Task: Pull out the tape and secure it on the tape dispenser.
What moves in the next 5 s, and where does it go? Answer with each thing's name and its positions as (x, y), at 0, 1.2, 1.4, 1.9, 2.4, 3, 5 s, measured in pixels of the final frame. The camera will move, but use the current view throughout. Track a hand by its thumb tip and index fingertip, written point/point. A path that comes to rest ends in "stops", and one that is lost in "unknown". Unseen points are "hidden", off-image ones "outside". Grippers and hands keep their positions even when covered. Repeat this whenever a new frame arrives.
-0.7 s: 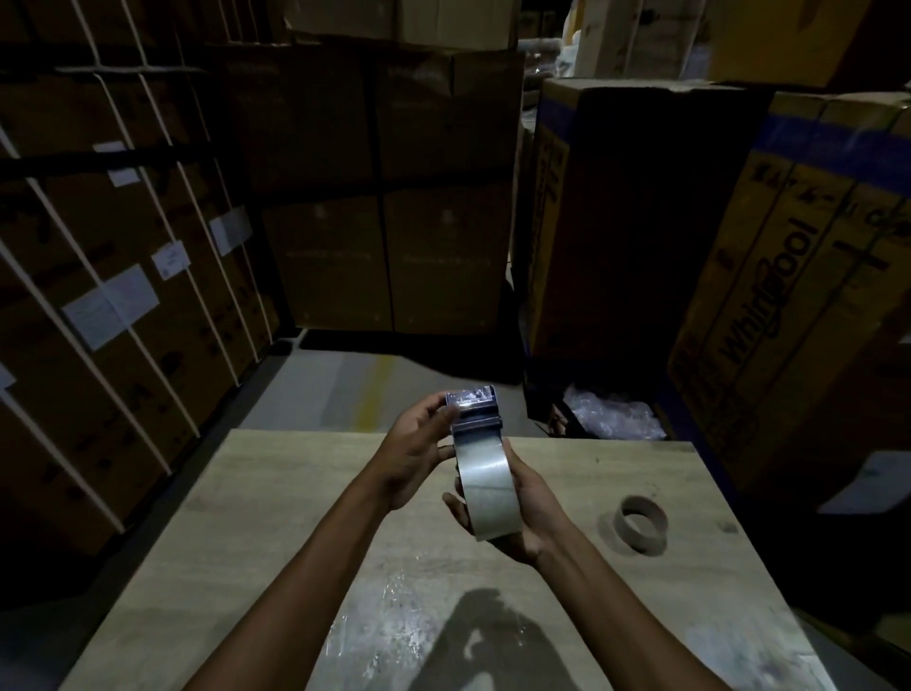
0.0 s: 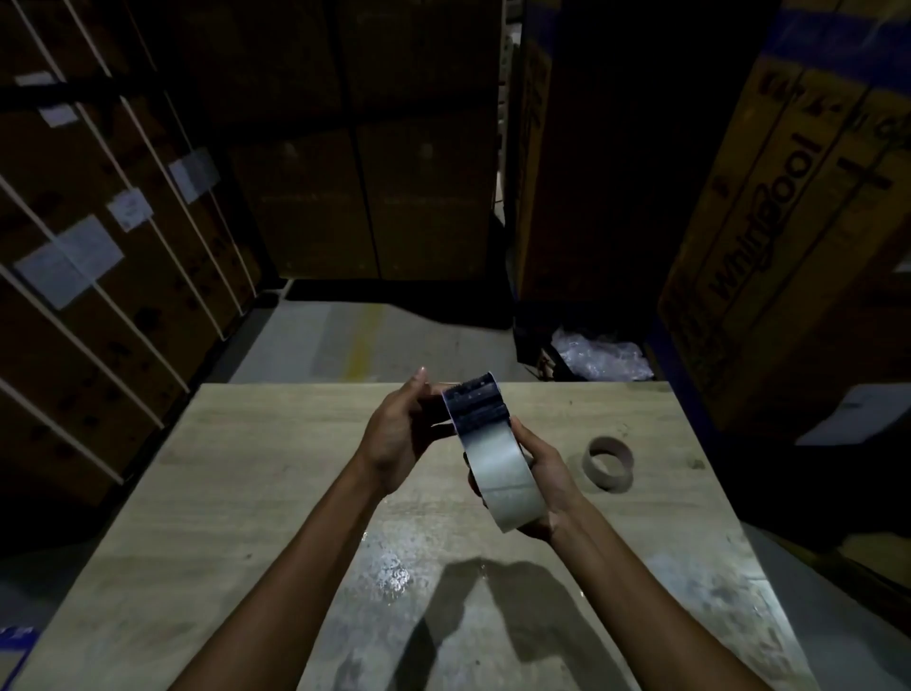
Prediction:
blue tape dispenser: (478, 410) (466, 550) (475, 565) (488, 561) (470, 560) (472, 580) (534, 627)
clear tape roll: (504, 477) (516, 602) (519, 620) (524, 600) (510, 572) hidden hidden
left hand: (424, 367)/(466, 394) (443, 523)/(450, 529) (451, 524)/(461, 539) (462, 548)/(466, 534) (422, 549)/(426, 545) (451, 595)/(458, 582) (476, 654)/(476, 590)
right hand: (500, 420)/(470, 431) (501, 536)/(494, 546) (504, 552)/(510, 565) (495, 551)/(518, 545) (459, 563)/(470, 535) (467, 584)/(475, 556) (499, 610)/(511, 583)

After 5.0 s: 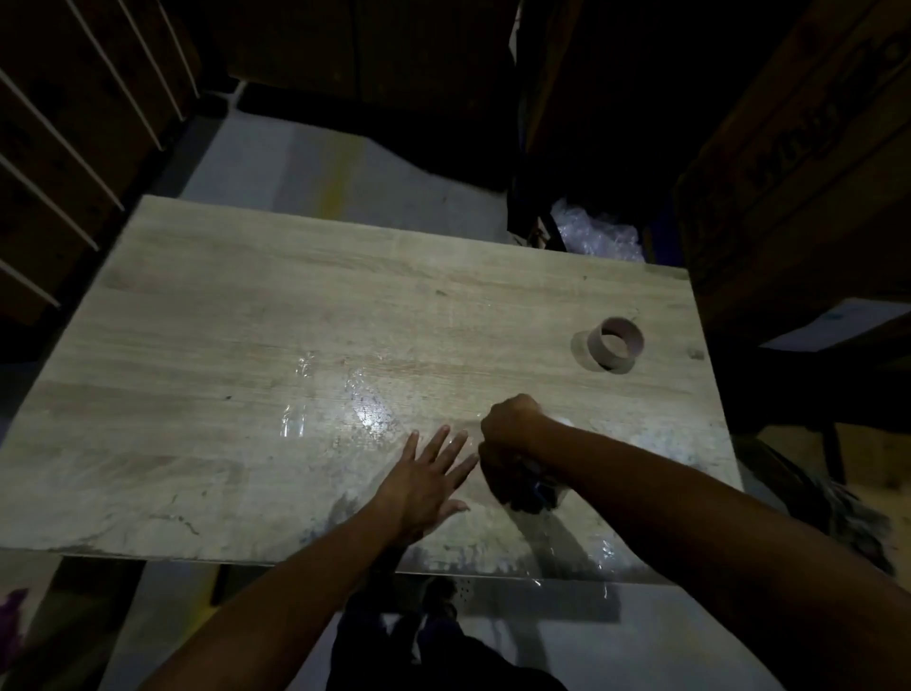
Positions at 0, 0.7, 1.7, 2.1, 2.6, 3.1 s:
blue tape dispenser: (530, 484) (518, 442) (468, 383) (440, 363) (431, 354) (437, 348)
clear tape roll: hidden (567, 459) (483, 439) (438, 421) (412, 401) (411, 389)
left hand: (468, 502)/(472, 448) (467, 478)/(449, 424) (426, 397)/(448, 415) (411, 389)/(433, 394) (392, 376)/(415, 375) (398, 367)/(416, 368)
right hand: (498, 468)/(510, 445) (543, 421)/(548, 436) (491, 402)/(457, 408) (454, 389)/(427, 388) (445, 379)/(421, 382) (438, 385)/(436, 379)

